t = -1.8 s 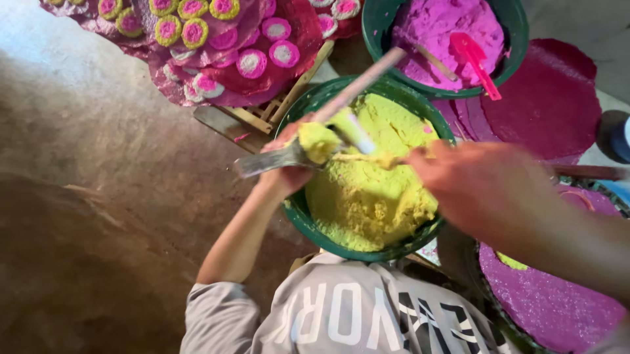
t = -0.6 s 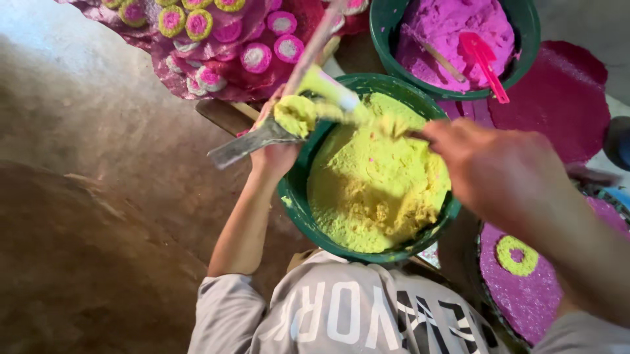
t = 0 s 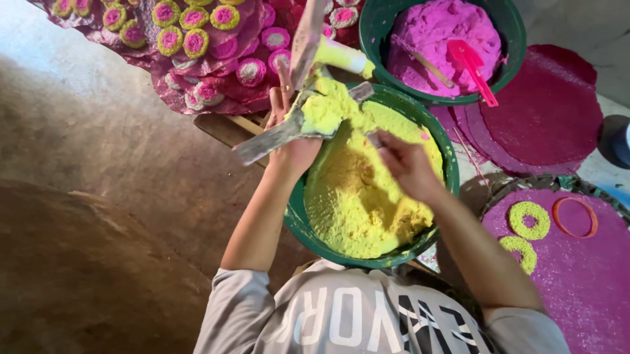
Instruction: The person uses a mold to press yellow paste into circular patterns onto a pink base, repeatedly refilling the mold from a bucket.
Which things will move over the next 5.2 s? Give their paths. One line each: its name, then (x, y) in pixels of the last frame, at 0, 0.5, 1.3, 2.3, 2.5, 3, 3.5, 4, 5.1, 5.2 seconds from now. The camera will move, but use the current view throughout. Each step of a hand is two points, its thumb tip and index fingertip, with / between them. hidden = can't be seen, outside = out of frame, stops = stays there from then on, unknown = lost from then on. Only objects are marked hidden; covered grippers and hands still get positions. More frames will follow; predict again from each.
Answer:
press mold body with brass barrel: (300, 125) (278, 106) (496, 260) outside outside outside (605, 269) (589, 252) (571, 232) (578, 241)
press plunger with pink handle: (313, 44) (322, 48) (613, 337) outside outside outside outside outside (605, 228) (616, 237)
wooden paste spatula: (362, 128) (342, 172) (364, 196) stops
orange plastic ring: (575, 217) (575, 217) (575, 217) (575, 217) (575, 217) (556, 221) (568, 236) stops
round woven tray with pink mat: (563, 265) (563, 265) (563, 265) (553, 252) (572, 258) (605, 254) stops
left hand: (322, 119)/(315, 87) (309, 119)/(308, 103) (516, 298)/(532, 278) (520, 169)/(528, 164) (488, 200)/(488, 187) (532, 239)/(543, 231) (597, 232)/(602, 211) (570, 170)/(585, 163) (543, 148)/(557, 158) (552, 158)/(574, 168)
right hand: (379, 154)/(375, 134) (374, 187)/(366, 153) (584, 350)/outside outside outside outside outside/(592, 306) outside/(624, 279) (628, 258)/(594, 286) outside/(619, 302)

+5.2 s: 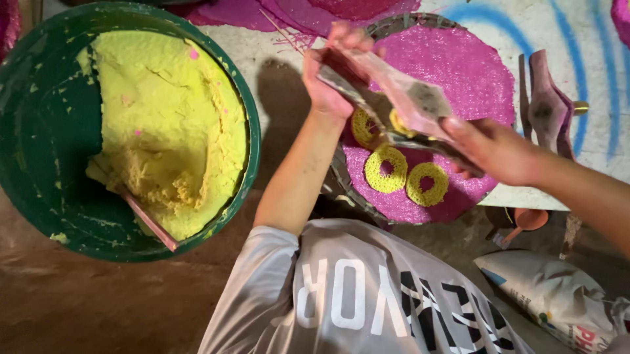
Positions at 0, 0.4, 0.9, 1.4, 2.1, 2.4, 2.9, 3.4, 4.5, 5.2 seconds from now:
press mold body with brass barrel: (386, 123) (502, 96) (522, 107) (508, 103) (524, 117) (538, 120) (536, 136) (527, 142) (538, 146) (518, 132)
press plunger with pink handle: (415, 100) (565, 94) (591, 117) (566, 113) (585, 129) (599, 135) (595, 151) (584, 156) (593, 168) (578, 148)
orange plastic ring: (366, 130) (368, 121) (389, 83) (389, 77) (409, 69) (403, 68) (418, 67) (423, 71) (409, 76) (354, 120)
left hand: (313, 42)/(336, 43) (362, 148)/(374, 74) (380, 114)/(393, 42) (386, 111)/(391, 95) (401, 73)/(401, 71) (404, 82)/(397, 86) (396, 54)/(404, 46) (362, 123)/(371, 107) (392, 49)/(388, 40) (344, 147)/(344, 131)
right hand: (449, 122)/(454, 154) (602, 135)/(518, 140) (616, 160)/(516, 142) (596, 152)/(505, 154) (605, 176)/(518, 167) (610, 183)/(514, 162) (593, 202)/(514, 168) (578, 205)/(503, 174) (580, 218)/(512, 172) (574, 190)/(486, 173)

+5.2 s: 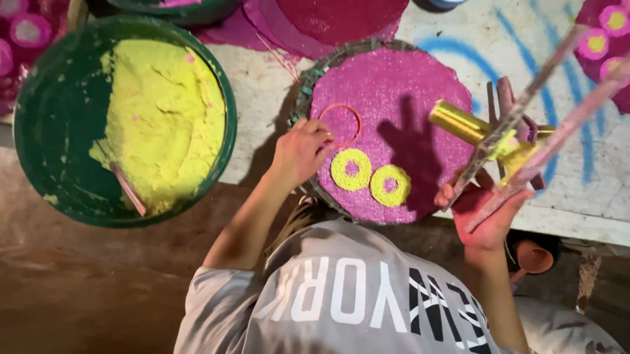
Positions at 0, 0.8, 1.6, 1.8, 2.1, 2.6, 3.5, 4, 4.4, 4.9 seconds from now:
press mold body with brass barrel: (489, 144) (336, 119) (335, 117) (357, 111) (381, 69) (498, 126) (402, 155) (242, 260) (49, 227) outside
press plunger with pink handle: (541, 159) (351, 92) (345, 93) (371, 90) (404, 55) (546, 129) (444, 201) (304, 287) (101, 136) outside
wooden paste spatula: (124, 185) (124, 185) (124, 185) (124, 185) (124, 185) (124, 185) (124, 185) (124, 185) (124, 185) (142, 174)
orange plastic ring: (340, 125) (336, 125) (336, 125) (336, 125) (336, 125) (354, 115) (349, 101) stops
left hand: (331, 150)/(331, 135) (247, 51)/(271, 59) (254, 46)/(271, 57) (283, 50)/(296, 60) (326, 80)/(323, 54) (348, 145)/(355, 83) (380, 159)/(401, 130) (235, 227)/(244, 217) (45, 247)/(108, 199) (31, 209)/outside
right hand: (539, 198)/(461, 181) (381, 101)/(403, 137) (373, 104)/(389, 132) (398, 99)/(417, 126) (430, 82)/(430, 90) (548, 176)/(479, 170) (472, 194)/(484, 135) (327, 285)/(329, 249) (114, 93)/(108, 83) (144, 193)/(158, 179)

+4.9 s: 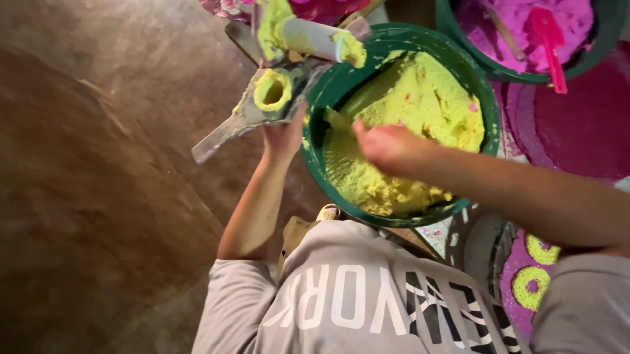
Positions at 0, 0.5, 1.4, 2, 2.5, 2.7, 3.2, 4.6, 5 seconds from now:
press mold body with brass barrel: (268, 98) (299, 80) (359, 110) (358, 104) (363, 103) (360, 112) (342, 103) (315, 76) (334, 64)
press plunger with pink handle: (290, 31) (329, 29) (436, 60) (448, 60) (452, 69) (440, 77) (411, 59) (362, 11) outside
wooden paste spatula: (352, 128) (407, 113) (521, 103) (529, 123) (511, 138) (513, 153) (515, 143) (465, 95) (387, 127)
left hand: (302, 99)/(288, 80) (326, 75)/(312, 58) (388, 131)/(393, 77) (395, 129)/(392, 88) (394, 127)/(405, 85) (385, 134)/(396, 89) (367, 119)/(382, 79) (355, 69)/(352, 26) (365, 50)/(364, 15)
right hand: (364, 145)/(371, 142) (368, 136)/(369, 137) (476, 121)/(451, 108) (465, 129)/(456, 120) (458, 136)/(456, 126) (463, 151)/(457, 136) (471, 136)/(463, 123) (495, 118)/(488, 97) (410, 150)/(403, 132)

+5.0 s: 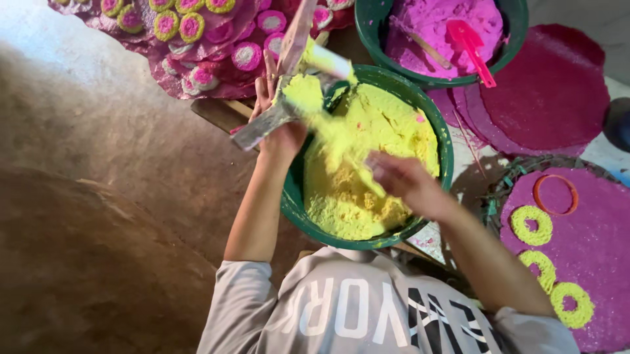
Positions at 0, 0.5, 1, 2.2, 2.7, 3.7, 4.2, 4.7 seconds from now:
press mold body with brass barrel: (283, 113) (304, 106) (291, 117) (468, 254) (540, 248) (586, 254) (560, 242) (530, 225)
press plunger with pink handle: (303, 47) (311, 48) (332, 56) (540, 322) (591, 284) outside outside (569, 217)
wooden paste spatula: (354, 152) (337, 132) (408, 110) (364, 151) stops
round woven tray with pink mat: (566, 251) (566, 251) (566, 251) (566, 251) (566, 251) (576, 232) (615, 226) (615, 226)
left hand: (309, 94)/(298, 66) (311, 95)/(298, 65) (301, 140)/(305, 119) (477, 288)/(497, 264) (545, 283)/(566, 261) (497, 249)/(495, 198) (553, 165)/(589, 153) (495, 137)/(508, 141)
right hand: (376, 173)/(367, 157) (351, 159)/(349, 142) (419, 120)/(412, 107) (535, 313)/(549, 317) outside/(556, 292) (604, 334)/(577, 303) outside/(606, 301) (605, 246)/(578, 278)

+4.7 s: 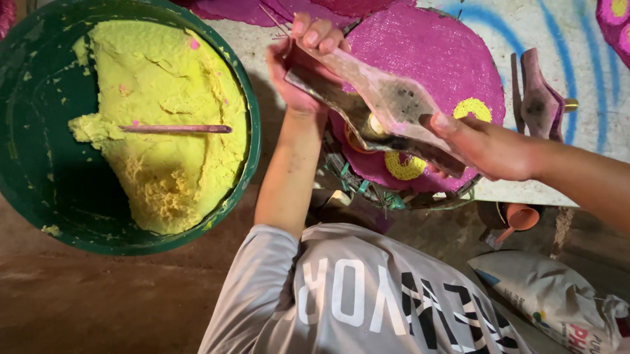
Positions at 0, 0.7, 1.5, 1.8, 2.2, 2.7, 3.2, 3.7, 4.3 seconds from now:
press mold body with brass barrel: (366, 128) (352, 115) (469, 125) (471, 118) (392, 116) (349, 88) (349, 75) (368, 71) (474, 66)
press plunger with pink handle: (396, 100) (380, 98) (529, 126) (527, 122) (430, 96) (365, 63) (367, 55) (394, 50) (521, 61)
orange plastic ring: (362, 136) (362, 136) (360, 130) (354, 84) (349, 97) (349, 97) (349, 97) (349, 97) (351, 87)
left hand: (283, 42)/(298, 41) (277, 23)/(298, 28) (355, 154)/(354, 92) (353, 114)/(345, 46) (298, 21)/outside (237, 2)/(269, 15) outside/(282, 6) (294, 5)/(311, 8) (360, 109)/(341, 58)
right hand: (435, 116)/(434, 150) (415, 119)/(412, 153) (561, 171)/(479, 168) (560, 168)/(485, 168) (461, 124)/(435, 140) (399, 75)/(415, 117) (399, 70)/(406, 90) (429, 63)/(440, 85) (548, 105)/(481, 119)

